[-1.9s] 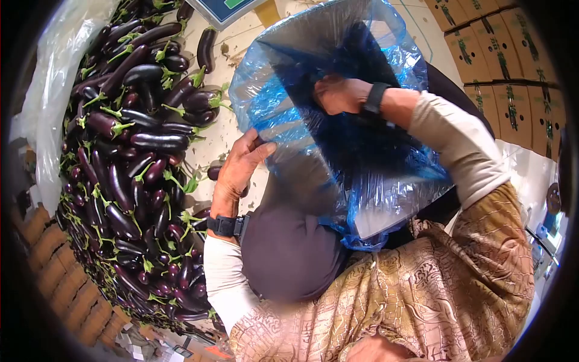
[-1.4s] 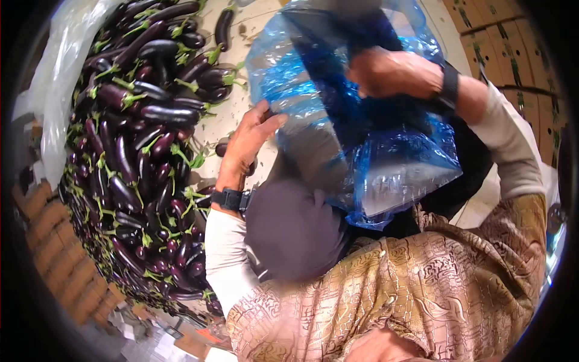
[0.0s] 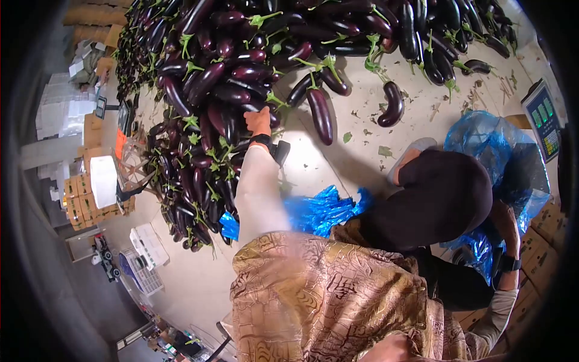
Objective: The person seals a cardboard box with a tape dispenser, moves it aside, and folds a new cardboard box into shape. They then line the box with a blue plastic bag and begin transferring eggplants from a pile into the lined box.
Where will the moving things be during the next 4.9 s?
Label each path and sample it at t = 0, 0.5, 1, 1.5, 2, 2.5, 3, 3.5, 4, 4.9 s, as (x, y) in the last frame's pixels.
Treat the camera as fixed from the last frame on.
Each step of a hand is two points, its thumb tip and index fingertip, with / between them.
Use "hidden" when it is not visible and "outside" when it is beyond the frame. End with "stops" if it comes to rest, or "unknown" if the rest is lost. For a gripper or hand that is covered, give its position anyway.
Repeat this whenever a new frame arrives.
blue plastic liner bag: (498, 176) (498, 178) (492, 196) stops
large dark purple eggplant: (262, 113) (303, 135) (362, 107) (545, 153) (547, 203) (549, 213) (522, 258) (494, 201) hidden hidden
left hand: (268, 108)/(250, 114) (304, 144)/(303, 134) (339, 107)/(375, 100) (551, 119)/(543, 149) (547, 211)/(533, 200) (546, 223)/(535, 220) (549, 200)/(542, 197) (509, 154)/(503, 144) (478, 180)/(476, 179) (323, 134)/(309, 134)
right hand: (492, 212)/(493, 208) (496, 202)/(496, 191) (499, 207)/(498, 191) (539, 217)/(538, 177) (560, 208)/(555, 185) unknown

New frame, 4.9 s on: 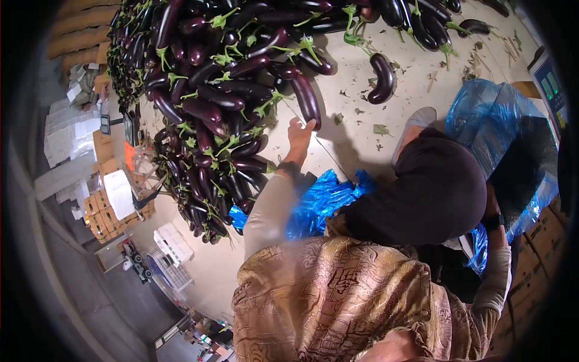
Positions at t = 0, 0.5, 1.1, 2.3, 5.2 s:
reddish purple eggplant: (307, 100) (340, 110) hidden (522, 242) hidden
left hand: (311, 120)/(299, 121) (335, 116)/(343, 118) (493, 278)/(502, 163) (524, 227)/(509, 224) (272, 136)/(269, 134)
right hand: (460, 188)/(465, 167) (486, 190)/(485, 179) (540, 238)/(534, 196) (539, 213)/(544, 202) (440, 290)/(444, 279)

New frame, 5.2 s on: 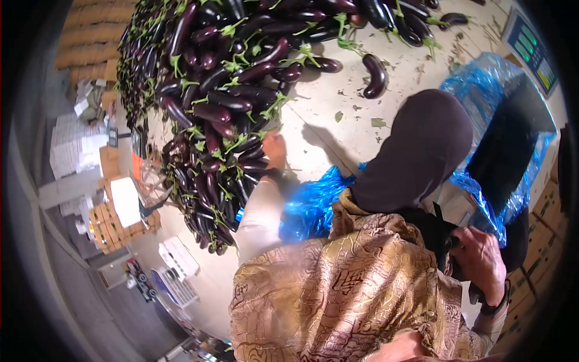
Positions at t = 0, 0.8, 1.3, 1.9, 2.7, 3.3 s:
purple eggplant with a pale fleck: (211, 112) (210, 113) (265, 90) (519, 144) (532, 153) (554, 195)
left hand: (278, 135)/(275, 134) (221, 110)/(227, 117) (259, 122)/(290, 106) (435, 175)/(480, 181) (509, 161)/(490, 159) (558, 170)/(537, 145)
right hand: (457, 252)/(459, 238) (449, 226)/(445, 204) (468, 213)/(462, 191) (533, 165)/(506, 112) unknown

